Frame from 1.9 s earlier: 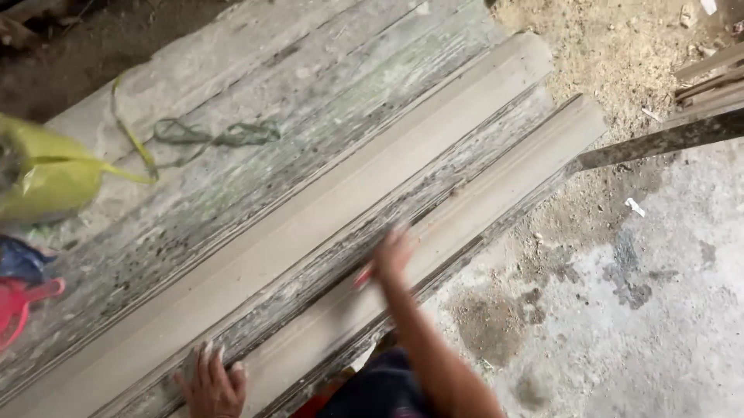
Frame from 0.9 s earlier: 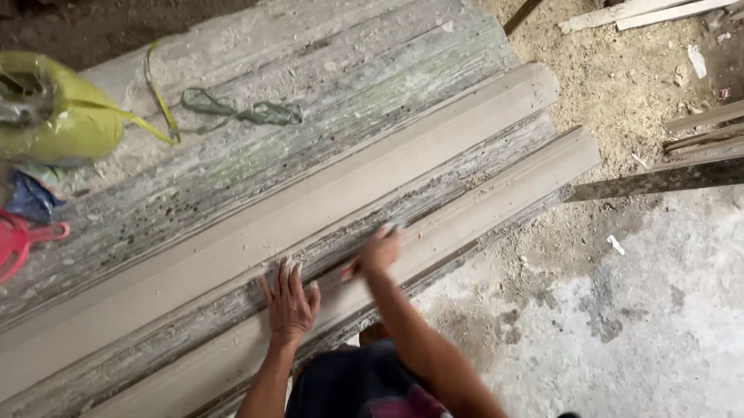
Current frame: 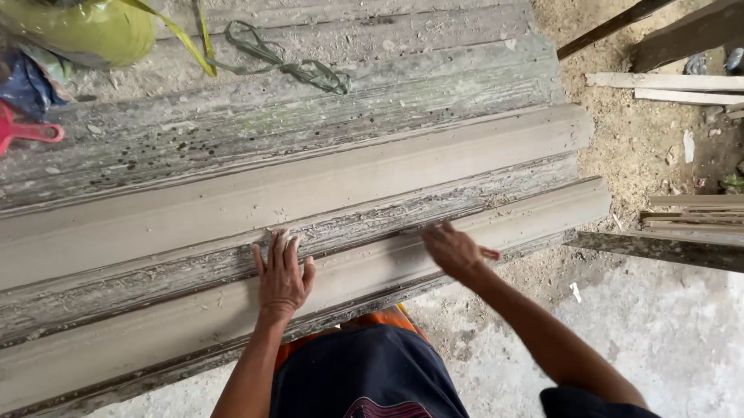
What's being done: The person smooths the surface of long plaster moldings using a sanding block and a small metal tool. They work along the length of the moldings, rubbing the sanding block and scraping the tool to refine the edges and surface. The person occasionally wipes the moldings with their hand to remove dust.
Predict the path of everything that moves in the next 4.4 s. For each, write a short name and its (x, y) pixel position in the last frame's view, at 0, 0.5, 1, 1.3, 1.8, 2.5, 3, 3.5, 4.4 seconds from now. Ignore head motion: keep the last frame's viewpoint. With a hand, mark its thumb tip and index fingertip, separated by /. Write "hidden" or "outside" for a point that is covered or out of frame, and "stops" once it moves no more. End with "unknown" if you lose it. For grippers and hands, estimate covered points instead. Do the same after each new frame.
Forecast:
small metal scraper with red-tipped handle: (462, 242) (506, 226) (513, 218) (569, 205) (545, 215) (419, 244) (544, 205) (473, 219) (343, 258)
left hand: (309, 259)/(294, 238) (312, 259)/(294, 238) (313, 258)/(295, 238) (315, 258)/(297, 238) (314, 258)/(295, 237) (314, 256)/(295, 235) (312, 258)/(292, 238) (176, 300)/(135, 335) (201, 307)/(139, 337)
right hand: (432, 243)/(431, 234) (477, 226)/(473, 223) (488, 219)/(485, 215) (538, 198)/(543, 206) (529, 206)/(525, 209) (405, 255)/(389, 233) (516, 203)/(515, 213) (449, 238)/(434, 234) (323, 272)/(312, 265)

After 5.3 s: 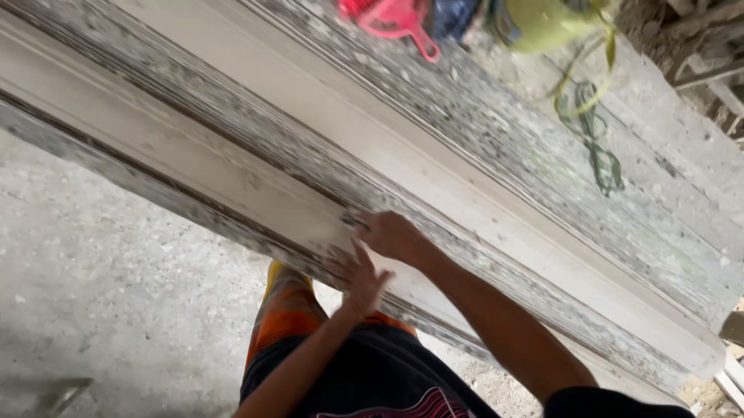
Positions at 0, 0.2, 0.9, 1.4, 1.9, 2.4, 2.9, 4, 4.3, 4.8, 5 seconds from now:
small metal scraper with red-tipped handle: (378, 232) (313, 183) (464, 290) (301, 177) (392, 244) (81, 44) (378, 229) outside outside outside outside
left hand: (392, 265)/(351, 237) (373, 284)/(340, 241) (208, 142)/(135, 137) (200, 145)/(158, 140) (223, 151)/(166, 146) (168, 176)/(132, 131) outside outside outside outside outside
right hand: (357, 229)/(358, 212) (286, 182)/(289, 168) (443, 285)/(441, 266) (270, 178)/(265, 157) (372, 244)/(370, 225) (32, 40)/(59, 37) (342, 222)/(355, 218) outside outside outside outside

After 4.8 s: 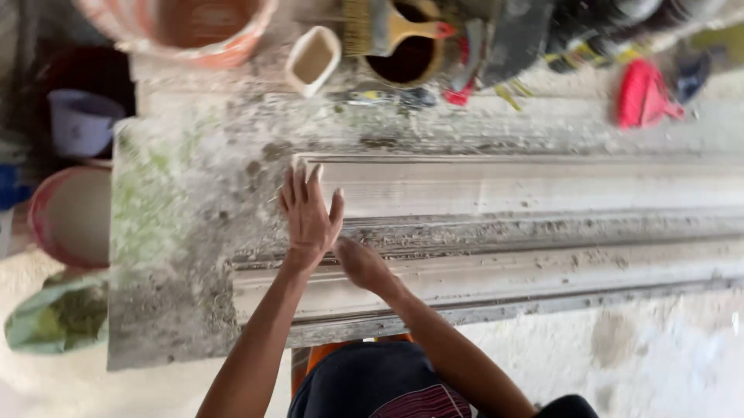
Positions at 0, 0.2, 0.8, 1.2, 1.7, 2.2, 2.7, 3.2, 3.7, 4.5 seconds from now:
small metal scraper with red-tipped handle: (358, 261) (452, 268) (561, 242) (529, 239) (694, 232) (690, 238) (682, 232) (722, 223) outside outside
left hand: (342, 191)/(321, 165) (371, 199)/(349, 164) (368, 208)/(342, 168) (359, 207)/(331, 167) (512, 205)/(487, 166) (614, 219)/(605, 173) (603, 221)/(603, 170) (595, 218)/(601, 165) (726, 217)/(732, 167) (722, 219)/(725, 169)
right hand: (343, 243)/(346, 242) (468, 237)/(455, 238) (580, 221)/(559, 228) (554, 221)/(550, 217) (716, 213)/(704, 217) (708, 220)/(696, 219) (704, 217)/(691, 213) outside/(743, 215) outside outside

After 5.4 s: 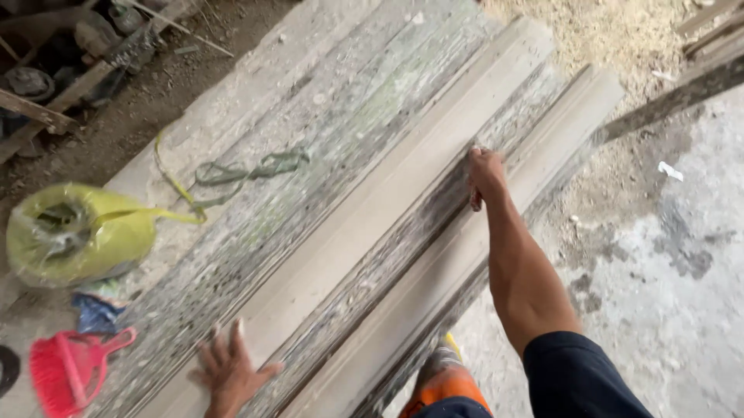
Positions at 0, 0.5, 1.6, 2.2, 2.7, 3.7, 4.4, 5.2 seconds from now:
small metal scraper with red-tipped handle: (477, 178) (481, 179) (390, 233) (485, 136) (492, 137) (464, 159) (435, 203) (529, 113)
left hand: (282, 370)/(236, 325) (314, 322)/(273, 284) (327, 246)/(303, 229) stops
right hand: (474, 147)/(469, 160) (482, 146)/(483, 154) (404, 204)/(411, 206) (478, 133)/(471, 140) (482, 124)/(479, 132) (466, 142)/(457, 153) (443, 169)/(442, 173) (527, 86)/(524, 97)

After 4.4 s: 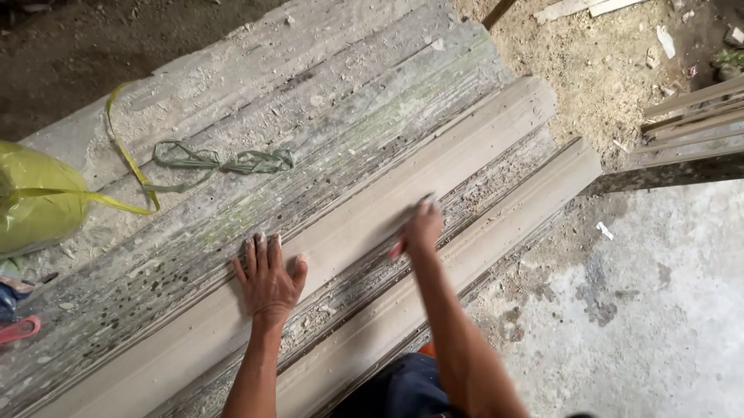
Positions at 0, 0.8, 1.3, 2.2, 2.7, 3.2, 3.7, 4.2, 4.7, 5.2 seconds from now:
small metal scraper with red-tipped handle: (413, 228) (518, 157) (545, 136) (477, 209) (508, 181) (523, 133) (541, 90) (577, 66) (590, 58) (603, 149)
left hand: (301, 256)/(273, 232) (295, 254)/(274, 233) (356, 203)/(324, 187) (353, 202)/(325, 195) (354, 201)/(326, 194) (357, 202)/(328, 194) (355, 200)/(332, 196) (359, 203)/(335, 197) stops
right hand: (429, 197)/(427, 198) (524, 130)/(518, 140) (542, 128)/(547, 125) (464, 209)/(433, 201) (480, 188)/(480, 184) (496, 141)/(500, 137) (505, 88)/(513, 94) (542, 70)/(553, 71) (558, 67)/(564, 71) (597, 145)/(589, 141)

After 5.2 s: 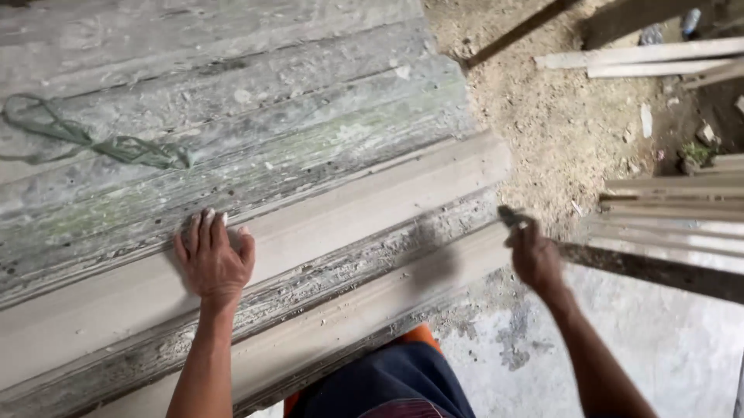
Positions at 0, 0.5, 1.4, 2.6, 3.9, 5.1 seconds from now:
small metal scraper with red-tipped handle: (524, 235) (522, 254) (551, 254) (563, 247) (520, 174) (510, 169)
left hand: (244, 230)/(222, 215) (280, 216)/(256, 206) (533, 255)/(528, 207) (534, 253)/(527, 207) (502, 143)/(484, 119) (502, 141)/(486, 121)
right hand: (519, 229)/(514, 222) (515, 230)/(507, 218) (554, 254)/(536, 250) (563, 238)/(545, 234) (527, 168)/(508, 173) (515, 150)/(499, 162)

